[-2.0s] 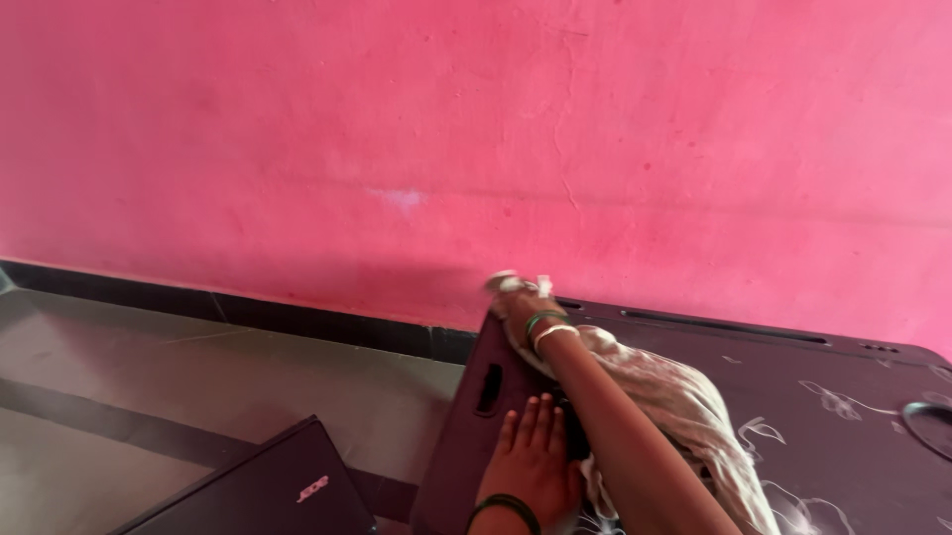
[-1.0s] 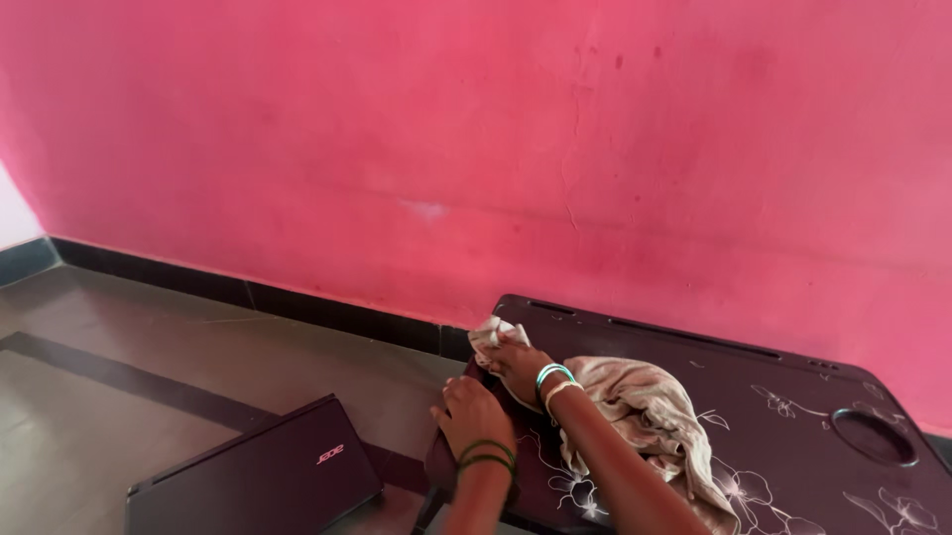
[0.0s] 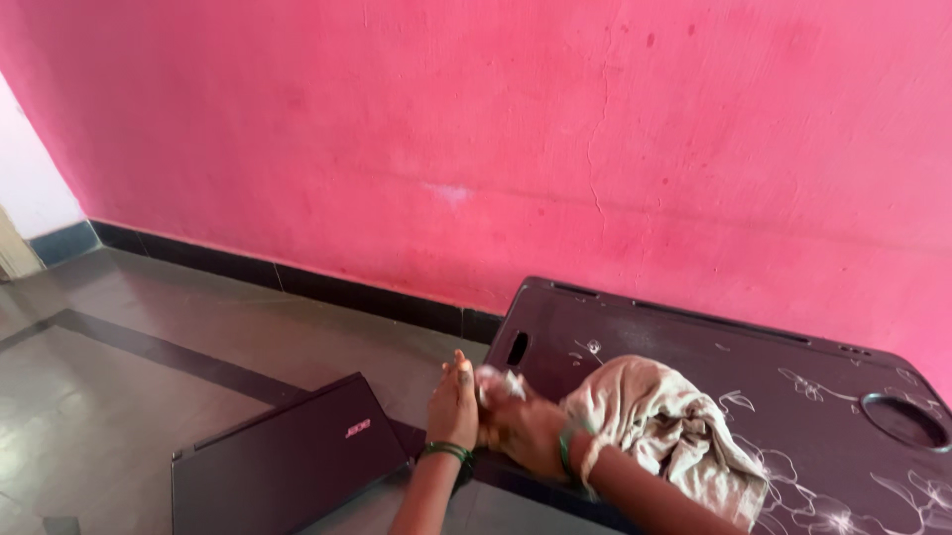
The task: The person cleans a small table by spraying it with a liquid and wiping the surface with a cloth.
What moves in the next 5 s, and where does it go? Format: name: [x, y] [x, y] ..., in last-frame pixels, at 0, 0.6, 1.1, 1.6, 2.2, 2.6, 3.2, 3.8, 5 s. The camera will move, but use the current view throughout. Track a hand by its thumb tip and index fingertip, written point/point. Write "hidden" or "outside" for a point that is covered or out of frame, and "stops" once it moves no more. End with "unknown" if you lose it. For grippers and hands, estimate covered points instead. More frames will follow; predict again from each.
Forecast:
beige cloth: [640, 424] [652, 430] [659, 444] [557, 448] [578, 468] [604, 455] [592, 434] [469, 386] [383, 381]
black Acer laptop: [283, 464] [283, 464] [283, 464] [283, 464] [283, 464] [283, 464] [283, 464] [241, 456] [173, 484]
dark folding table with flower pattern: [699, 416] [729, 428] [718, 429] [621, 427] [628, 439] [632, 428] [622, 419] [481, 348] [481, 348]
left hand: [467, 360]/[460, 347] [477, 359]/[476, 364] [469, 379]/[462, 398] [373, 394]/[370, 416] [375, 400]/[372, 429] [368, 439]/[368, 445] [378, 458]/[386, 433] [355, 449]/[365, 431] [320, 470]/[325, 443]
right hand: [496, 433]/[485, 426] [521, 460]/[492, 441] [561, 483]/[535, 451] [458, 494]/[423, 455] outside/[435, 439] outside/[454, 447] [478, 480]/[461, 461] [374, 390]/[355, 358] [305, 402]/[316, 391]

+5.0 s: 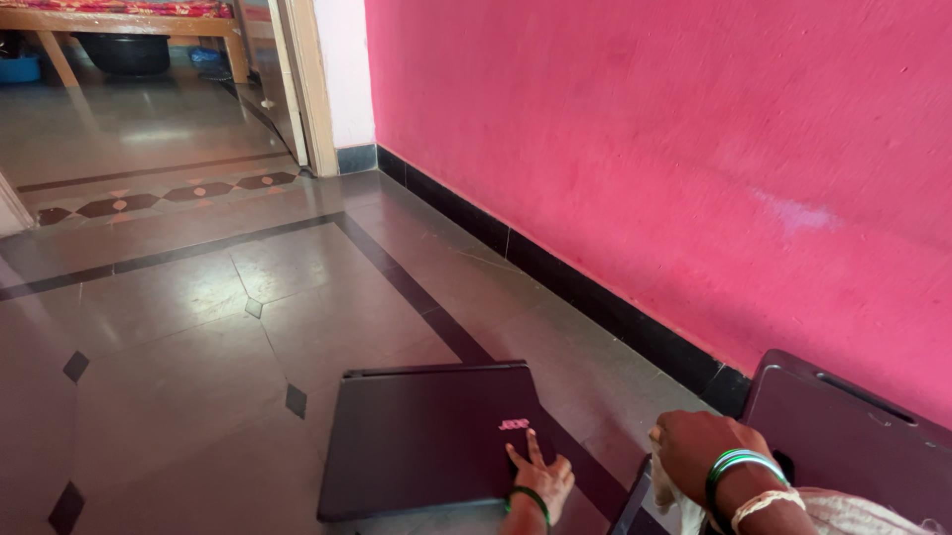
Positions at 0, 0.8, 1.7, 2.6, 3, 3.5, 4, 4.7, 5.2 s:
beige cloth: [811, 513] outside outside outside outside [725, 504] outside outside [825, 467]
black Acer laptop: [431, 438] [329, 437] stops
dark folding table with flower pattern: [878, 483] [878, 483] outside outside outside outside outside outside outside
left hand: [558, 500]/[566, 469] [565, 467]/[569, 466] [563, 418]/[539, 438] [555, 412]/[538, 431] [521, 411]/[505, 439] [513, 417]/[492, 451] [523, 406]/[501, 438] [609, 464]/[590, 408] [615, 468]/[594, 404]
right hand: [662, 469]/[668, 456] [697, 396]/[696, 393] outside/[763, 524] outside/[888, 499] outside [625, 499]/[624, 450] outside [655, 506]/[629, 447] [645, 397]/[634, 367]

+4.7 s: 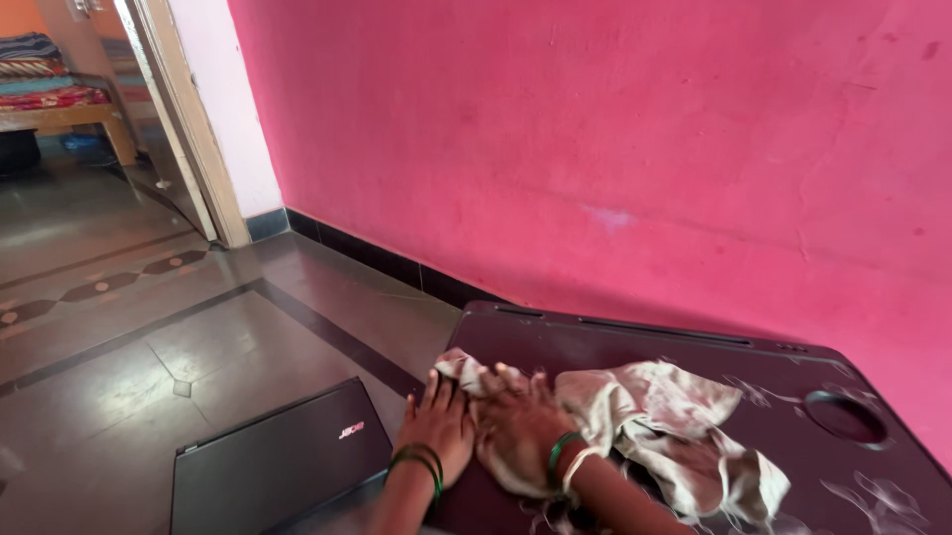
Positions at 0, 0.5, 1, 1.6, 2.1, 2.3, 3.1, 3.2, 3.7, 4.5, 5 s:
beige cloth: [625, 416] [629, 389] [794, 422] [754, 491] [772, 534] outside [584, 391] [596, 375] [811, 392] [756, 485] [696, 459]
left hand: [468, 415]/[458, 383] [471, 416]/[459, 379] [474, 411]/[462, 378] [466, 403]/[458, 372] [464, 405]/[460, 375] [463, 405]/[457, 378] [463, 407]/[459, 375] [469, 406]/[458, 374] [485, 415]/[453, 378] [538, 448]/[512, 411] [627, 489]/[609, 422]
right hand: [499, 433]/[483, 401] [510, 370]/[503, 351] [688, 379]/[687, 372] [547, 462]/[557, 436] [623, 525]/[622, 486] outside/[790, 486] [474, 396]/[472, 366] [484, 381]/[481, 354] [660, 367]/[663, 348] [611, 461]/[606, 434] outside

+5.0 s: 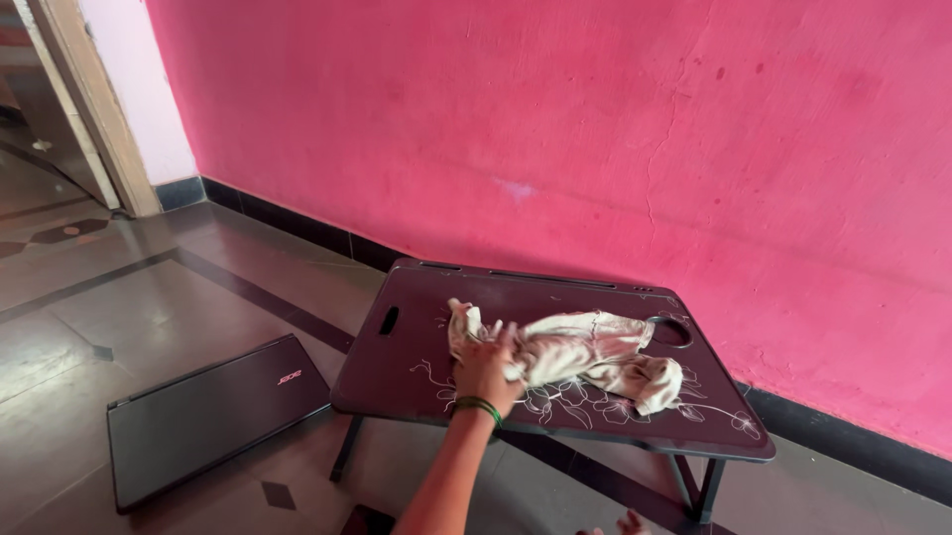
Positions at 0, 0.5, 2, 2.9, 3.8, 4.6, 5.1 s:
beige cloth: [565, 354] [431, 358] [398, 329] [402, 333] stops
small clear spray bottle: hidden [561, 497] [619, 293] [618, 334] [796, 363] [774, 316] [725, 314]
left hand: [519, 380]/[507, 335] [394, 359]/[390, 338] [450, 366]/[443, 337] [459, 364]/[443, 327] [458, 367]/[442, 329] stops
right hand: [609, 487]/[611, 480] [571, 462]/[551, 463] [622, 301]/[604, 261] [617, 330]/[593, 293] [801, 375]/[775, 326] [785, 330]/[766, 285] [743, 321]/[709, 286]

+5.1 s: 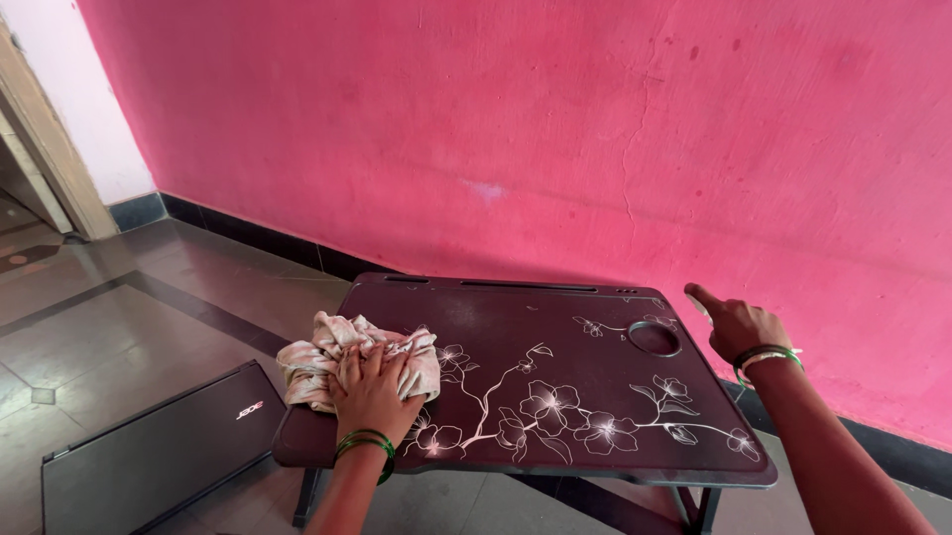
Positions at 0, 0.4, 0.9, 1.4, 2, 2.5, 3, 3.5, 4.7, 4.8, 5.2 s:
beige cloth: [357, 361] [361, 362] [353, 365] [351, 362] [227, 386] [268, 419] [267, 433] [280, 425] [283, 405] [285, 402] [289, 395]
small clear spray bottle: [708, 315] [707, 286] [743, 327] [801, 456] [560, 416] [391, 394] [366, 349] [391, 278] [449, 305] [465, 295] [538, 294]
left hand: [419, 397]/[402, 355] [421, 398]/[404, 356] [414, 399]/[394, 357] [423, 399]/[396, 355] [249, 373]/[215, 379] [273, 397]/[262, 415] [247, 410]/[261, 411] [277, 410]/[283, 399] [323, 399]/[272, 381] stops
right hand: [728, 323]/[690, 285] [719, 289]/[694, 252] [756, 342]/[731, 299] [810, 481]/[785, 413] [564, 425]/[526, 381] [402, 390]/[352, 364] [376, 343]/[335, 321] [398, 279]/[363, 249] [456, 302]/[423, 278] [472, 299]/[442, 269] [546, 303]/[521, 265]

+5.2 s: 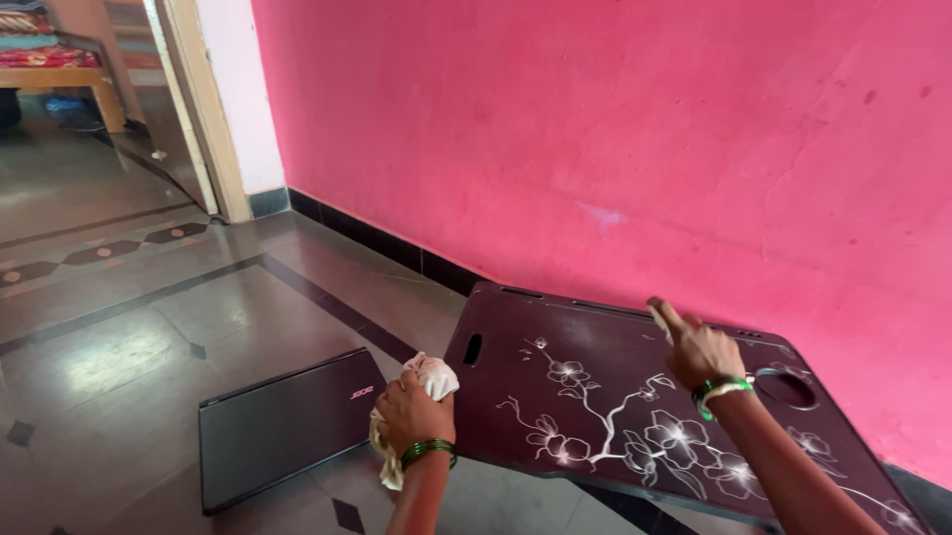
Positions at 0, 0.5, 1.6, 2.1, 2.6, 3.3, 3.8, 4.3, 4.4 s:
beige cloth: [419, 391] [409, 354] [574, 413] [672, 377] [796, 348] [702, 422] [620, 382] [760, 432] [713, 411]
small clear spray bottle: [665, 328] [726, 401] outside outside outside outside outside hidden hidden
left hand: [450, 395]/[410, 375] [437, 365]/[398, 340] [551, 395]/[529, 384] [638, 334]/[615, 306] [587, 384]/[556, 348] [548, 406]/[523, 368] [540, 402]/[494, 357] [547, 401]/[506, 358] [549, 401]/[508, 359]
right hand: [680, 339]/[655, 297] [744, 431]/[714, 373] outside [684, 309]/[686, 289] [913, 233]/[937, 220] [608, 376]/[621, 346] [577, 366]/[569, 344] [673, 365]/[705, 351] [607, 347]/[621, 342]

